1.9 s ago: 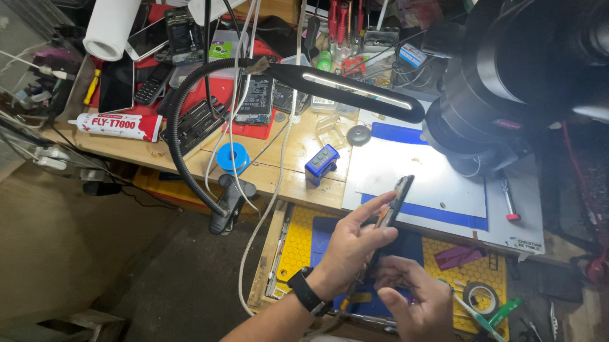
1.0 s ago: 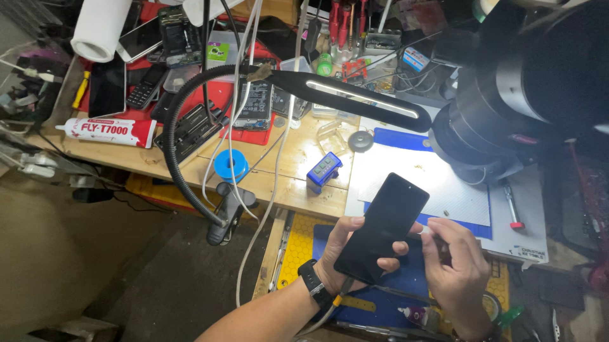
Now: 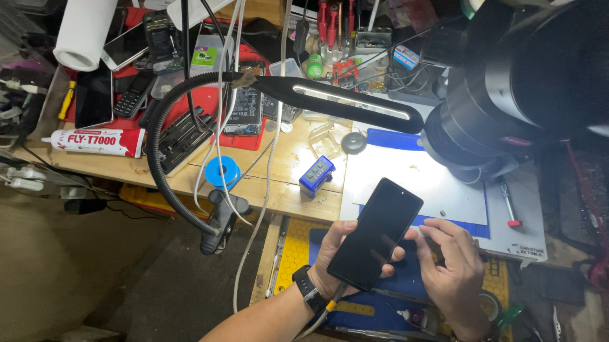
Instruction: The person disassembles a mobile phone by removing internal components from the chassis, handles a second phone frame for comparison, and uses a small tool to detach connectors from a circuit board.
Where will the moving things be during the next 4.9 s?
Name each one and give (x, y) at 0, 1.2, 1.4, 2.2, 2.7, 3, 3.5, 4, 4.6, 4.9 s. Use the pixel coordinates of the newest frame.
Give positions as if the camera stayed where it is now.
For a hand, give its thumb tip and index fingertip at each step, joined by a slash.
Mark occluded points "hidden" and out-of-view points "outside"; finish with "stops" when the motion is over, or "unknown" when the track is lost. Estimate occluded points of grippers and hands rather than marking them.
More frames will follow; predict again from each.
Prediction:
black smartphone with exposed circuit board: (375, 234) (377, 235) (386, 243) (400, 237) (407, 239) (406, 240) (399, 242) (391, 241) (389, 248) (386, 248)
left hand: (354, 219)/(402, 215) (356, 218)/(400, 217) (383, 242)/(402, 212) (407, 267)/(387, 212) (407, 271)/(394, 222) (407, 274)/(395, 222) (397, 264)/(385, 211) (389, 258)/(383, 214) (388, 237)/(385, 220) (388, 239)/(384, 220)
right hand: (417, 237)/(426, 229) (417, 237)/(426, 230) (423, 235)/(428, 227) (408, 238)/(404, 224) (405, 232)/(409, 224) (403, 231)/(411, 223) (401, 233)/(403, 217) (400, 237)/(400, 219) (397, 241)/(396, 222) (397, 240)/(396, 224)

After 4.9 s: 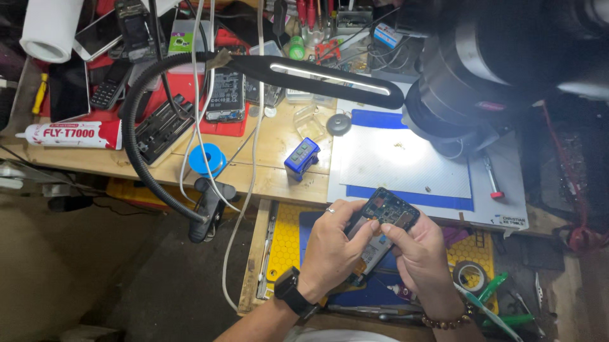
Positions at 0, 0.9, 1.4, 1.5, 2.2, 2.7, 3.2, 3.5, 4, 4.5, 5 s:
black smartphone with exposed circuit board: (375, 233) (370, 230) (373, 229) (371, 231) (368, 233) (358, 237) (352, 230) (350, 229) stops
charging cable with yellow-banded plug: (324, 300) hidden hidden hidden hidden (311, 306) (307, 299) stops
left hand: (376, 224)/(371, 205) (374, 269)/(373, 222) (371, 262)/(374, 222) (370, 262)/(376, 223) (366, 265)/(367, 222) (335, 234)/(375, 223) (329, 216)/(370, 217) (329, 215)/(369, 215) (327, 215)/(368, 216) stops
right hand: (385, 224)/(384, 209) (381, 225)/(380, 207) (386, 227)/(381, 208) (388, 228)/(382, 210) (409, 223)/(391, 202) (421, 209)/(380, 197) (412, 218)/(381, 200) (412, 221)/(380, 200) (409, 224)/(379, 199) (404, 226)/(379, 195) (396, 232)/(388, 193)

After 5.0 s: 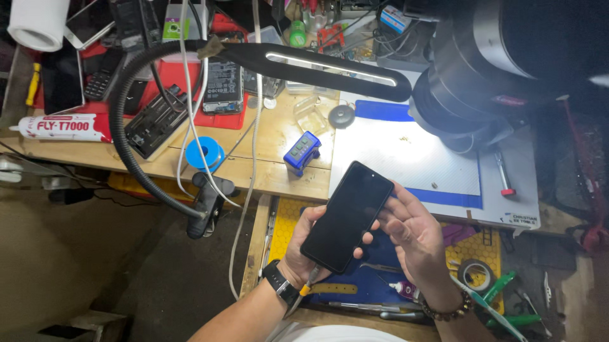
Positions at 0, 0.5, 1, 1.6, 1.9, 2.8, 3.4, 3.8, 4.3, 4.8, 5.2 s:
black smartphone with exposed circuit board: (347, 218) (349, 219) (349, 220) (351, 221) (351, 220) (351, 222) (375, 216) (381, 217) (382, 219) (378, 223) (383, 220)
left hand: (323, 203)/(366, 205) (326, 204)/(369, 207) (326, 205)/(369, 206) (327, 206)/(369, 208) (327, 206)/(370, 207) (326, 213)/(367, 208) (372, 254)/(381, 212) (377, 258)/(376, 205) (380, 248)/(367, 202) (360, 226)/(360, 219) (380, 218)/(377, 210)
right hand: (397, 223)/(389, 183) (395, 219)/(390, 184) (394, 222)/(389, 185) (393, 222)/(389, 185) (394, 222)/(390, 185) (395, 221)/(390, 190) (394, 222)/(384, 209) (391, 217)/(385, 207) (391, 216)/(387, 207) (391, 216)/(387, 206) (389, 216)/(384, 212)

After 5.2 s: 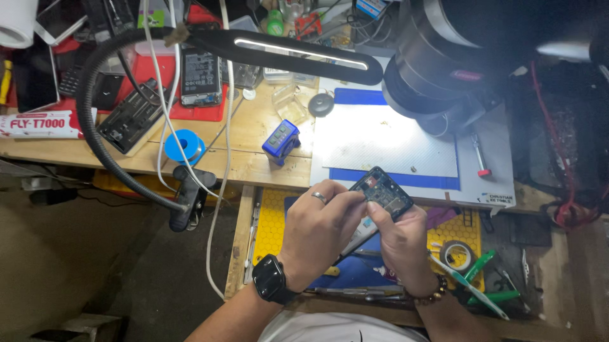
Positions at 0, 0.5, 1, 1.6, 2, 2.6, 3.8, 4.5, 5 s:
black smartphone with exposed circuit board: (366, 211) (361, 215) (361, 214) (359, 218) (357, 215) (354, 214) (356, 213) (354, 216) (348, 221)
charging cable with yellow-banded plug: hidden hidden hidden hidden (298, 262) (297, 270) (298, 259) (291, 273) (289, 281)
left hand: (362, 208)/(359, 200) (361, 208)/(354, 204) (359, 206)/(349, 200) (332, 218)/(327, 206) (318, 268)/(300, 248) (310, 260)/(304, 253) (308, 261)/(301, 252) (312, 265)/(299, 249) (310, 245)/(297, 226)
right hand: (373, 207)/(367, 203) (374, 209)/(370, 203) (371, 209)/(368, 204) (374, 207)/(372, 196) (374, 204)/(373, 196) (371, 200)/(369, 189) (375, 203)/(374, 193) (373, 202)/(371, 191) (368, 206)/(364, 198)

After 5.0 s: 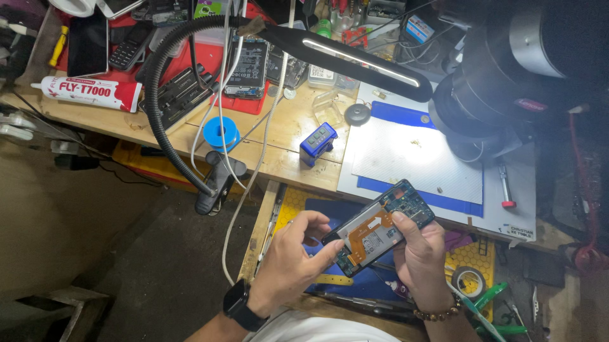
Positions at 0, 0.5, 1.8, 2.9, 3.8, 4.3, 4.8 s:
charging cable with yellow-banded plug: (312, 278) (308, 286) (311, 287) (312, 288) (310, 290) stops
left hand: (339, 245)/(325, 224) (383, 221)/(375, 209) (381, 215)/(371, 211) (381, 213)/(368, 215) stops
right hand: (398, 217)/(395, 208) (393, 216)/(386, 208) (389, 218)/(382, 211) stops

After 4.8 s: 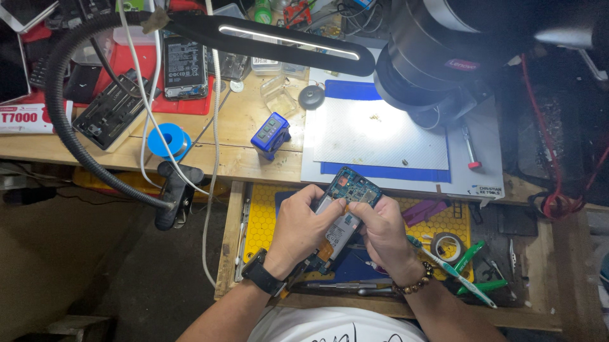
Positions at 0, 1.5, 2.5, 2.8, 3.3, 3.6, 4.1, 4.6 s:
left hand: (343, 201)/(331, 208) (330, 194)/(332, 203) (334, 199)/(328, 207) (336, 199)/(329, 207) (338, 196)/(330, 208) (338, 196)/(328, 210) (335, 198)/(329, 205) (319, 273)/(316, 228)

